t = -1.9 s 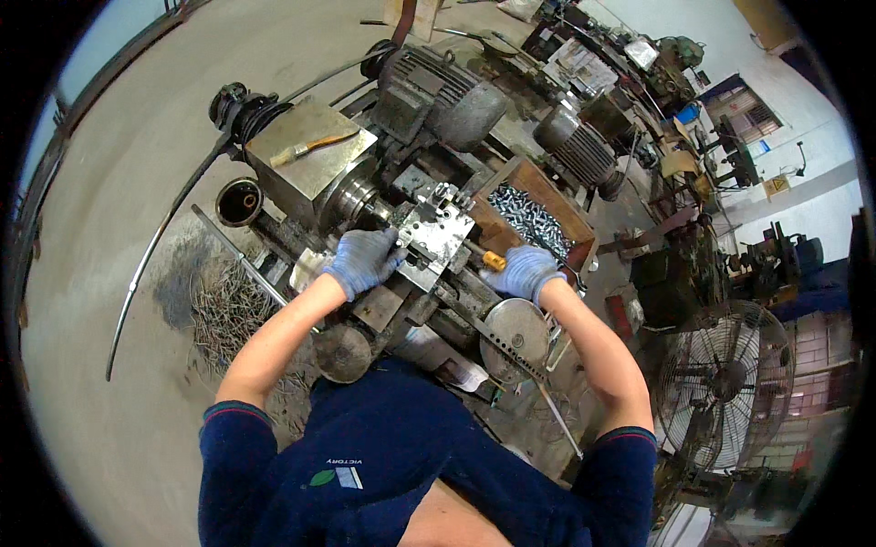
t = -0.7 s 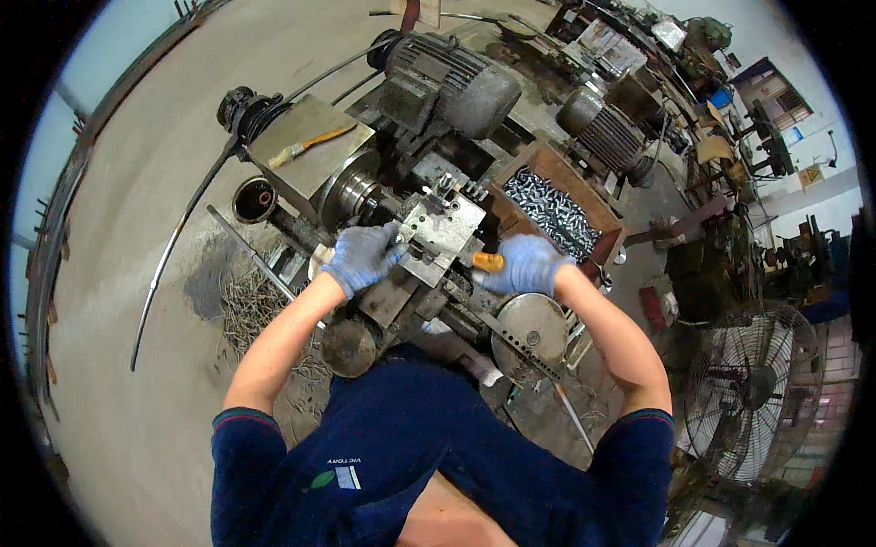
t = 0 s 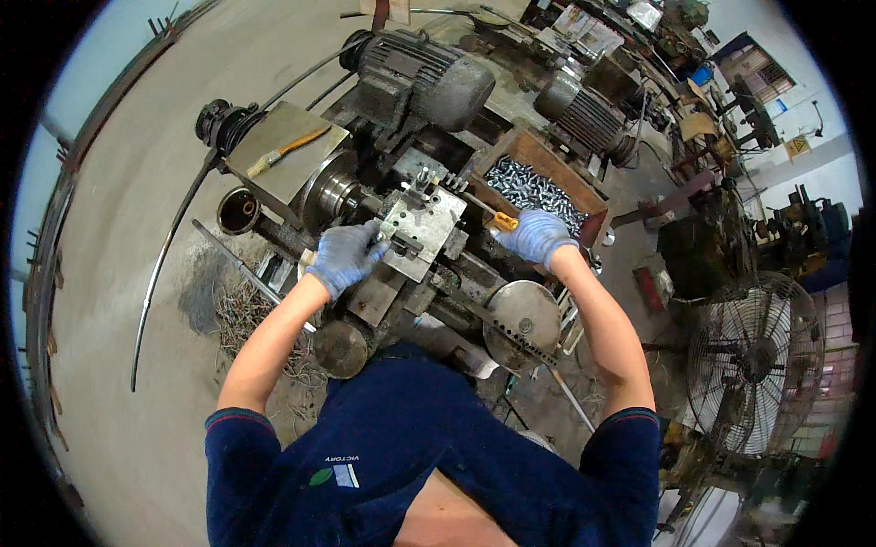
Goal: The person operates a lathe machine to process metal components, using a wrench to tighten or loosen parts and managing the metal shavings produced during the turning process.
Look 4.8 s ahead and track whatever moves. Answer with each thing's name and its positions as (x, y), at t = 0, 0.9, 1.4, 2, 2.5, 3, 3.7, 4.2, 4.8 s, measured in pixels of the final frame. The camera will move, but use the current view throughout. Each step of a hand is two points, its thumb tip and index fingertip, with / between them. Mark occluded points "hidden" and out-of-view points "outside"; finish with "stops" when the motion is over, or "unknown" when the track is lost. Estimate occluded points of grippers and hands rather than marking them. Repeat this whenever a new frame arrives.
orange-handled screwdriver: (500, 219) (472, 238) (655, 224) (621, 223) (619, 214) (612, 225) stops
left hand: (388, 245)/(374, 233) (383, 246)/(369, 236) (368, 250)/(360, 238) (375, 255)/(361, 242) (380, 253)/(365, 245) (379, 258)/(367, 244) (379, 248)/(375, 235) (388, 244)/(370, 245) (387, 255)/(371, 236)
right hand: (490, 240)/(519, 242) (464, 257)/(496, 258) (636, 234)/(642, 241) (609, 234)/(618, 241) (610, 224)/(618, 231) (607, 235)/(608, 237) (632, 244)/(634, 247) (564, 259)/(564, 252) (400, 289)/(408, 263)

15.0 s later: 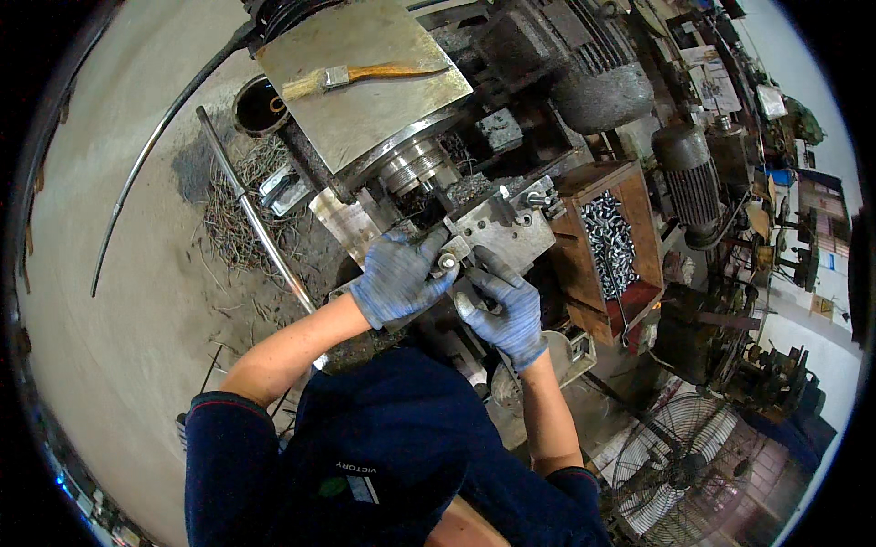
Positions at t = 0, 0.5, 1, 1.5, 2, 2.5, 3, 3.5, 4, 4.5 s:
long dark ring wrench: (619, 295) (619, 295) (619, 295) (619, 295) (604, 271) (610, 280) (639, 301) (525, 320) (515, 272) (511, 280)
left hand: (452, 272)/(446, 229) (455, 271)/(442, 229) (452, 271)/(441, 229) (449, 275)/(437, 220) (429, 277)/(418, 226) (431, 275)/(423, 235) (426, 273)/(421, 236) (421, 278)/(417, 232) (361, 276)/(362, 241) (325, 259)/(327, 226)
right hand: (458, 305)/(472, 273) (459, 303)/(472, 271) (457, 306)/(471, 272) (597, 282)/(604, 277) (602, 278)/(613, 285) (608, 281)/(618, 293) (649, 294)/(633, 298) (546, 318)/(555, 336) (529, 255)/(552, 273) (517, 260)/(545, 277)

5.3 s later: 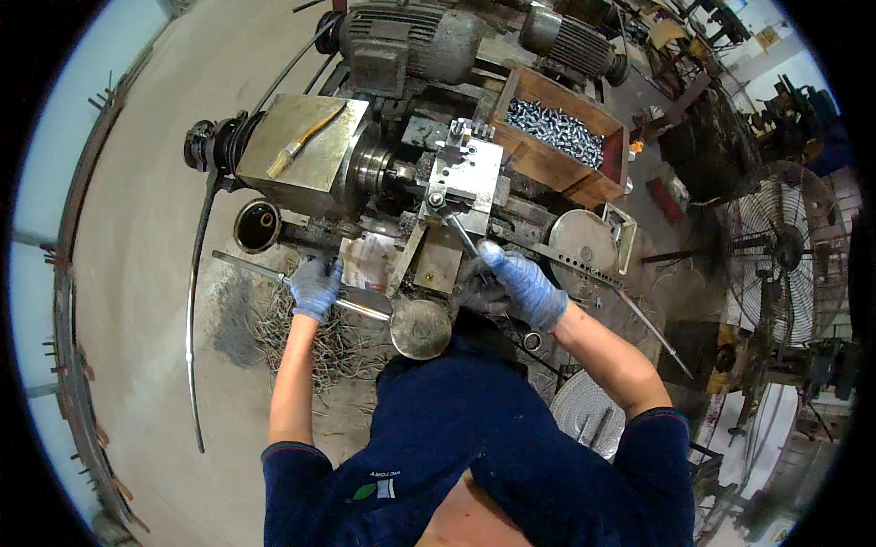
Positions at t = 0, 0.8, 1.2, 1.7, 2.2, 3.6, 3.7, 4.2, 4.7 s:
long dark ring wrench: (478, 254) (461, 264) (520, 255) (525, 247) (523, 242) (514, 245) (514, 253) (514, 246) (515, 255)
left hand: (341, 262)/(332, 263) (323, 273)/(316, 268) (325, 274)/(324, 264) (320, 265)/(323, 253) stops
right hand: (483, 249)/(470, 275) (469, 260)/(451, 285) (514, 288)/(520, 299) (528, 275)/(550, 281) (526, 271)/(544, 275) (516, 274)/(534, 281) (516, 276)/(532, 283) stops

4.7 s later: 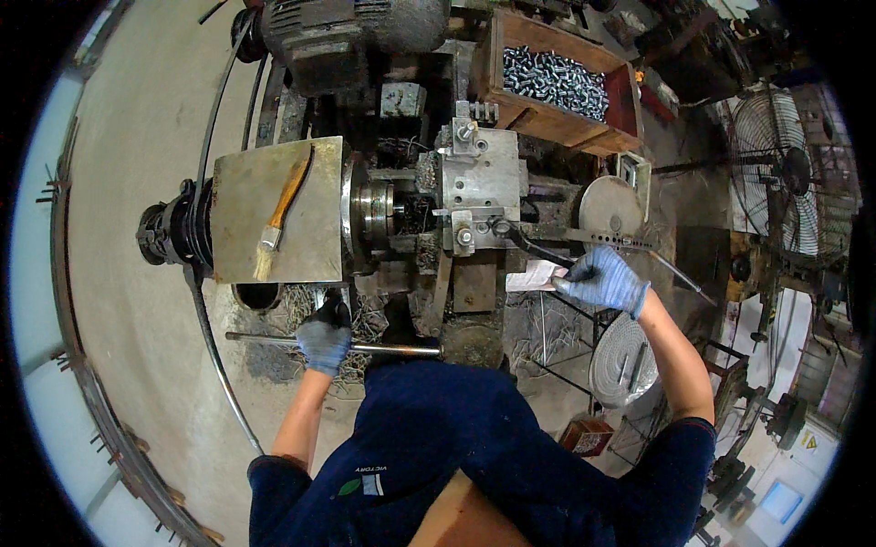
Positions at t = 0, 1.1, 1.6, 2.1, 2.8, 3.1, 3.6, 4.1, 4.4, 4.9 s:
long dark ring wrench: (554, 258) (534, 223) (562, 217) (542, 285) (559, 242) (535, 188) (530, 199) (552, 202) (554, 226) (548, 241)
left hand: (341, 307)/(338, 297) (347, 308)/(336, 312) (312, 298)/(302, 298) (313, 291)/(304, 292) (304, 294)/(296, 291) (279, 315)/(276, 305) (290, 303)/(303, 304) (303, 278)/(303, 281) (310, 282)/(308, 284) (306, 271)/(303, 270)
right hand: (558, 287)/(573, 285) (543, 243)/(566, 224) (584, 246)/(612, 235) (534, 331)/(571, 327) (580, 272)/(605, 259) (576, 204)/(591, 185) (569, 218)/(589, 196) (590, 233)/(609, 213) (576, 262)/(597, 243) (566, 275)/(598, 258)

